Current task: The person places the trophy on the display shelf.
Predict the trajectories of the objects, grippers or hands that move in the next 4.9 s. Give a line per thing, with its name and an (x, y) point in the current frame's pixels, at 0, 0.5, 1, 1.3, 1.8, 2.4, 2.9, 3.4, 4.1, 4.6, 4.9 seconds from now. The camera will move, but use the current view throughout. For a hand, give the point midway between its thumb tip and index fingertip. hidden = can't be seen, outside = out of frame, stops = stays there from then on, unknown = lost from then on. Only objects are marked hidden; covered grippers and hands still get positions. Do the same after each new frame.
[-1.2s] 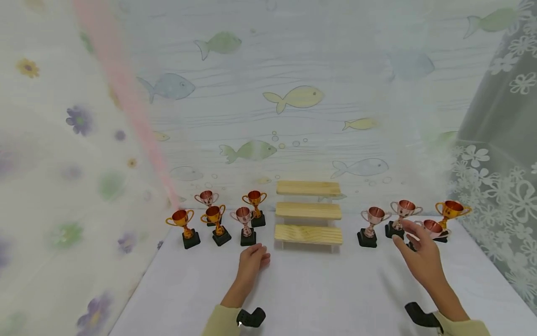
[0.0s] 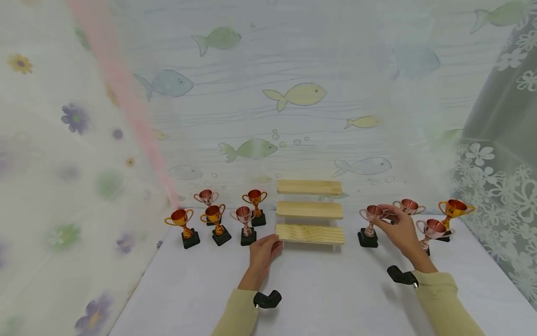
rose-gold trophy with black base: (371, 226) (370, 225) (373, 216) (367, 202) (340, 177) (296, 164) (287, 168) stops
right hand: (373, 211) (372, 212) (375, 202) (370, 187) (342, 162) (295, 149) (284, 154) (282, 154) (314, 180) (351, 238) (393, 263)

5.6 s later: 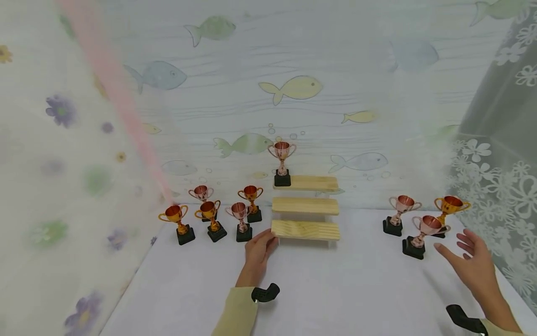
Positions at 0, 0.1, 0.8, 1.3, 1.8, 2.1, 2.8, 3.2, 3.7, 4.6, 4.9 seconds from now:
rose-gold trophy with black base: (421, 236) (421, 236) (418, 235) (418, 237) (416, 236) (410, 231) (369, 195) (331, 169) (308, 160) (304, 164) (304, 164)
right hand: (451, 234) (446, 230) (430, 228) (426, 225) (422, 224) (419, 218) (375, 181) (334, 154) (309, 145) (304, 153) (308, 159)

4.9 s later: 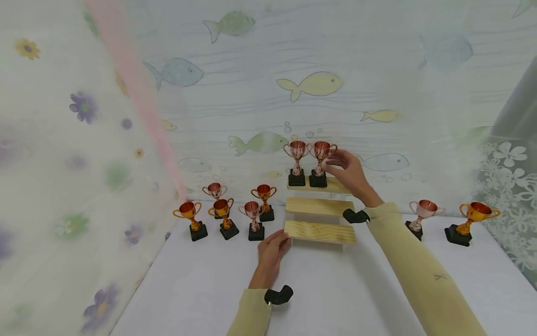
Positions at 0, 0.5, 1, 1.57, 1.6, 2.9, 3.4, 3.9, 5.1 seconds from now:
rose-gold trophy with black base: (420, 219) (420, 219) (420, 219) (420, 219) (420, 219) (420, 223) (409, 226) (386, 208) (352, 167)
right hand: (324, 159) (347, 191) (391, 232) (437, 224) (437, 222) (421, 212) (410, 212) (388, 196) (353, 154)

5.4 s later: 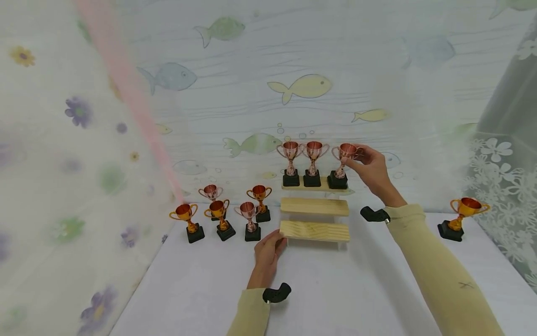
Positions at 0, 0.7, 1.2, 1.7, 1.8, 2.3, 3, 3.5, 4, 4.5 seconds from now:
gold trophy with black base: (460, 218) (460, 218) (460, 218) (460, 218) (460, 218) (460, 218) (460, 218) (460, 218) (456, 219) (429, 217)
right hand: (342, 154) (335, 153) (342, 160) (365, 185) (367, 191) (388, 216) (453, 238) (477, 212) (457, 210) (432, 208)

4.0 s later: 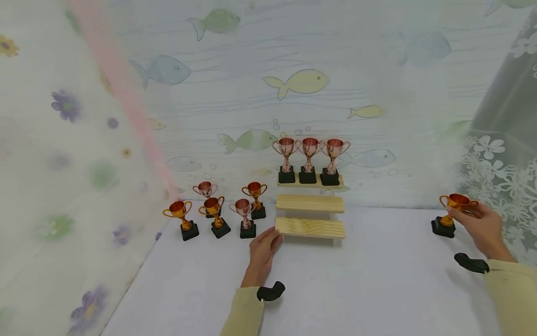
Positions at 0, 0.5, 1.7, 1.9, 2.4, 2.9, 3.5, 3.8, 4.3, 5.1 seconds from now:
gold trophy with black base: (450, 216) (424, 214) (345, 189) (340, 188) (335, 187) stops
left hand: (274, 229) (275, 228) (275, 229) (275, 229) (275, 229) (275, 228) (275, 228) (275, 229) (267, 233) (221, 225)
right hand: (451, 207) (426, 205) (346, 177) (341, 175) (335, 175) (333, 175) (343, 182) (355, 197) (351, 229) (341, 237)

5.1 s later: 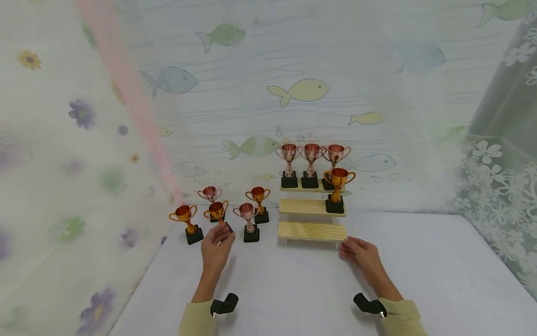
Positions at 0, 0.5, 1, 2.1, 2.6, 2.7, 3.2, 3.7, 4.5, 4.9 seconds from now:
gold trophy with black base: (188, 225) (188, 225) (188, 225) (190, 225) (183, 213) (187, 210) (214, 192) (263, 184) (306, 191) (312, 193)
left hand: (226, 228) (183, 228) (173, 217) (183, 214) (174, 201) (178, 198) (208, 183) (258, 175) (305, 181) (311, 182)

